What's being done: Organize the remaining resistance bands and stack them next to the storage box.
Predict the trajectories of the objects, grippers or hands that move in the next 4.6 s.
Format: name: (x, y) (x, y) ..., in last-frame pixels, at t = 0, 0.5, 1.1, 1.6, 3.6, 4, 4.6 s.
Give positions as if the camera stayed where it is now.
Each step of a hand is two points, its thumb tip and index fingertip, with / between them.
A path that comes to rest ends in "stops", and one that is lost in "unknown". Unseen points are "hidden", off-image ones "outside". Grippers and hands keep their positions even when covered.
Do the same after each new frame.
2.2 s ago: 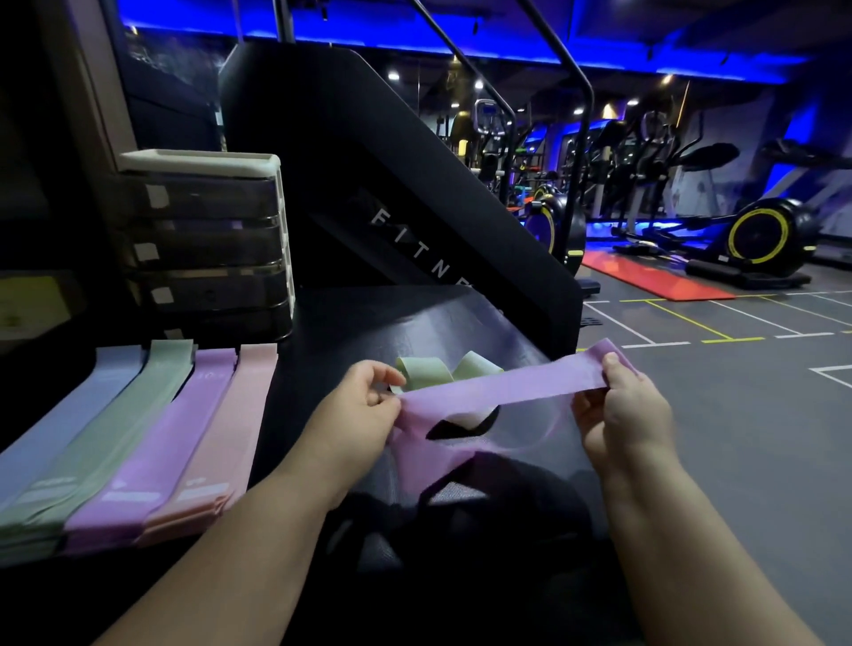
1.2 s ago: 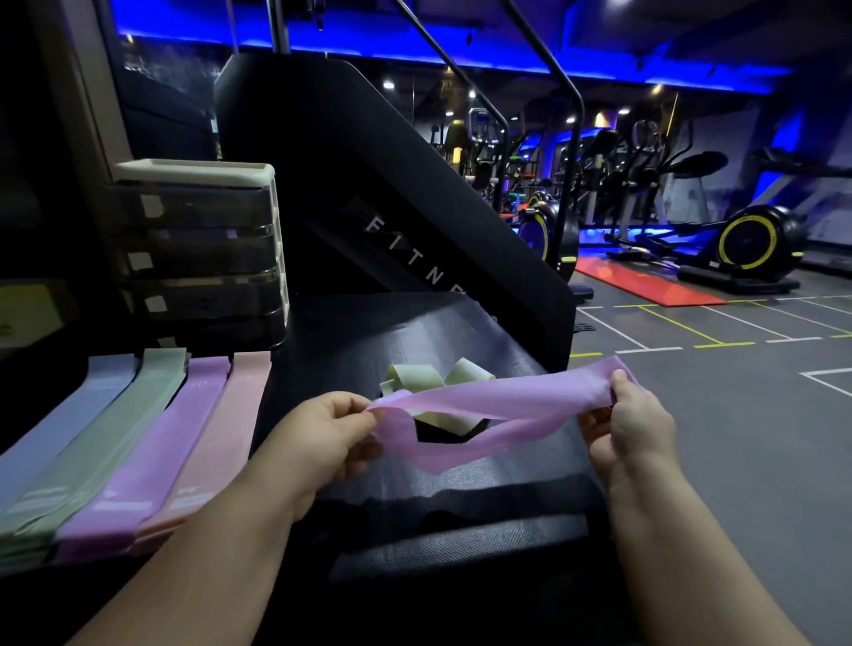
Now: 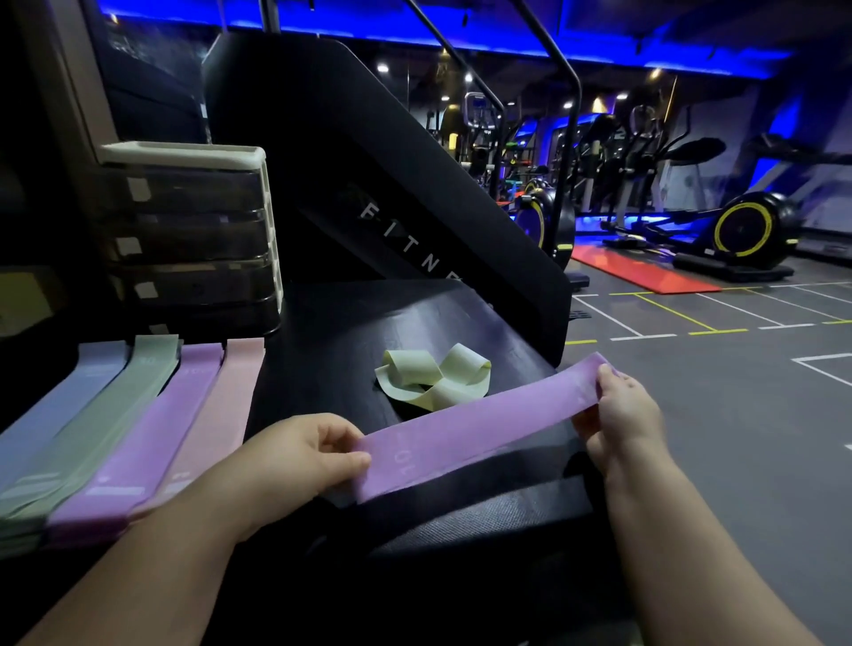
purple resistance band: (477, 428) (459, 445) (331, 415) (201, 386) hidden hidden (151, 434)
left hand: (369, 462)/(371, 463) (354, 475)/(345, 466) (183, 457)/(176, 470) (51, 462)/(45, 482) unknown
right hand: (600, 367)/(589, 368) (576, 379)/(574, 382) (463, 351)/(459, 359) (319, 318)/(310, 311) unknown

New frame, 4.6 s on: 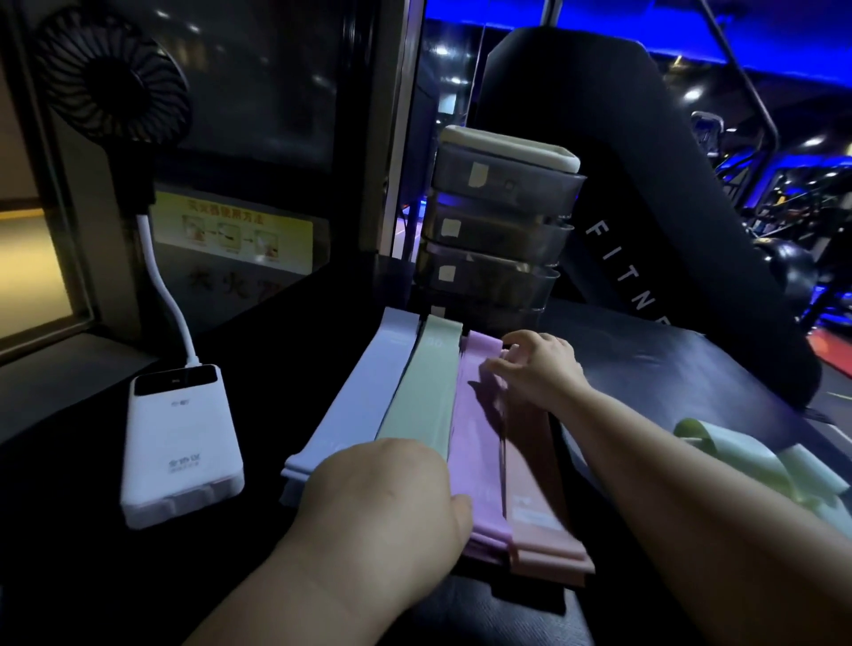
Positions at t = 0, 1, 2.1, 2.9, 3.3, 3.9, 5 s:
green resistance band: (762, 466) (762, 466) (749, 558) (773, 549) (781, 562) (763, 575) (752, 578)

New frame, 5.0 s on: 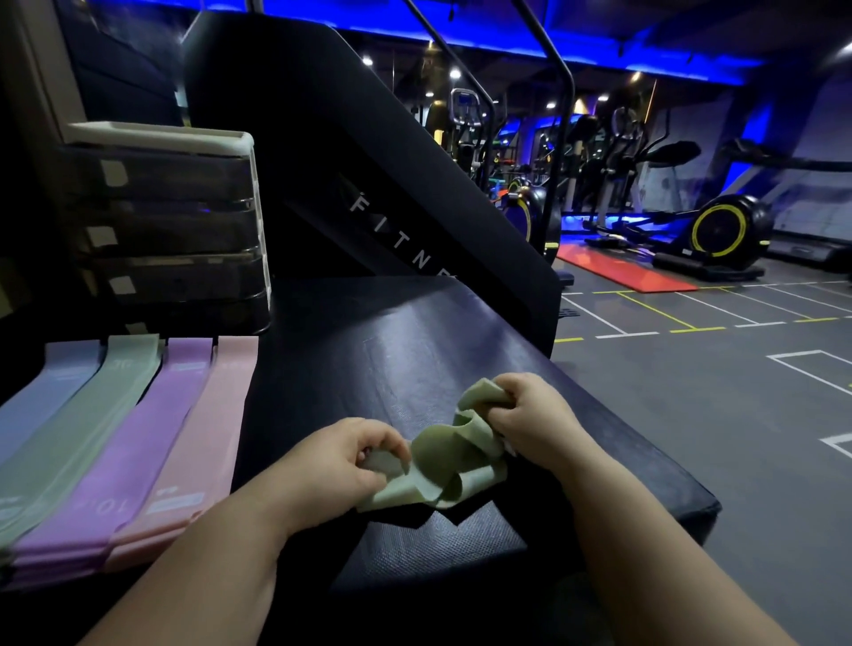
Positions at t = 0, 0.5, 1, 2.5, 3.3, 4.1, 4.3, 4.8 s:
green resistance band: (446, 459) (468, 382) (465, 384) (467, 401) (486, 430) (343, 355) (277, 362) (191, 420)
left hand: (379, 479)/(417, 464) (388, 415)/(372, 423) (362, 383)/(355, 392) (346, 436)/(360, 392) (384, 462)/(384, 416) (151, 417)/(154, 415) (35, 434)/(31, 433) outside
right hand: (494, 417)/(494, 417) (561, 352)/(568, 362) (549, 360)/(556, 366) (571, 358)/(575, 362) (578, 382)/(576, 374) (381, 272)/(368, 261) (294, 263)/(282, 262) (167, 327)/(155, 305)

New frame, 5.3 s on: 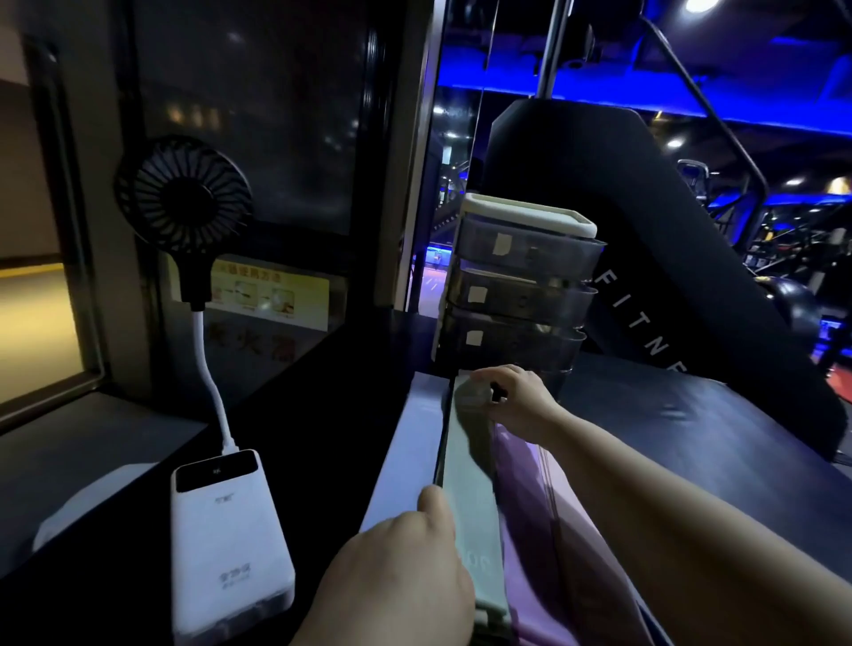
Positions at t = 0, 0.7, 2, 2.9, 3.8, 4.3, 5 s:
translucent drawer storage box with white top: (519, 293) (519, 293) (519, 293) (517, 306) (523, 307) (621, 327) (799, 382)

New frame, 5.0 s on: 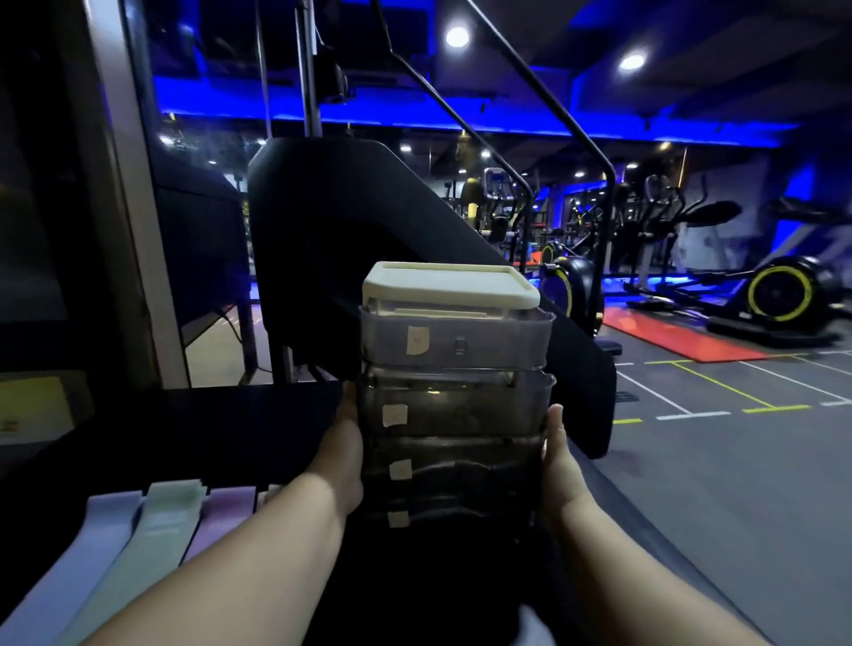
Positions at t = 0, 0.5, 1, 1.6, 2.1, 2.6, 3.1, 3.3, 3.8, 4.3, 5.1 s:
translucent drawer storage box with white top: (453, 400) (467, 422) (467, 413) (463, 412) (468, 414) (470, 412) (482, 399) stops
left hand: (354, 378)/(403, 405) (354, 405)/(406, 434) (380, 470)/(356, 462) (406, 483)/(373, 469) (390, 439)/(359, 430) (386, 421)/(371, 425) (362, 445)/(329, 448) (298, 486)/(284, 477) outside outside outside
right hand: (556, 406)/(497, 418) (583, 430)/(511, 443) (542, 488)/(526, 484) (525, 487)/(546, 474) (534, 452)/(541, 461) (529, 427)/(538, 445) (503, 465)/(528, 474) (380, 492)/(397, 495) (96, 625)/(110, 600) outside outside/(34, 637)

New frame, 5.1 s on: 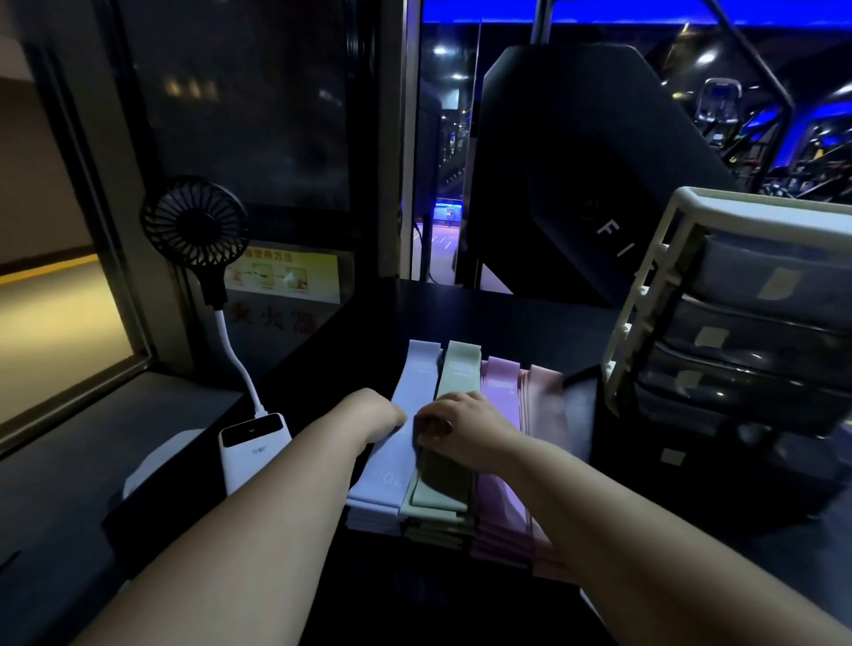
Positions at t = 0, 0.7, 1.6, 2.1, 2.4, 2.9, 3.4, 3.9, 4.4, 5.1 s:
green resistance band: (446, 446) (446, 446) (448, 450) (448, 447) (452, 425) hidden hidden hidden hidden hidden
stack of green resistance bands: (446, 459) (446, 459) (448, 453) (448, 450) (451, 431) (463, 381) (531, 355) (700, 417) (827, 498) (789, 546)
left hand: (403, 416)/(390, 429) (383, 418)/(372, 393) (456, 415)/(448, 386) (456, 413)/(445, 384) (443, 419)/(411, 361) (475, 372)/(478, 365) (555, 280)/(563, 284) (723, 334)/(720, 348) outside (776, 467)/(678, 443)
right hand: (420, 433)/(412, 410) (439, 415)/(443, 388) (458, 373)/(470, 368) (457, 365)/(466, 352) (462, 352)/(463, 333) (482, 273)/(487, 243) (554, 232)/(552, 240) (769, 308)/(688, 326) (793, 557)/(763, 406) (850, 585)/(767, 471)

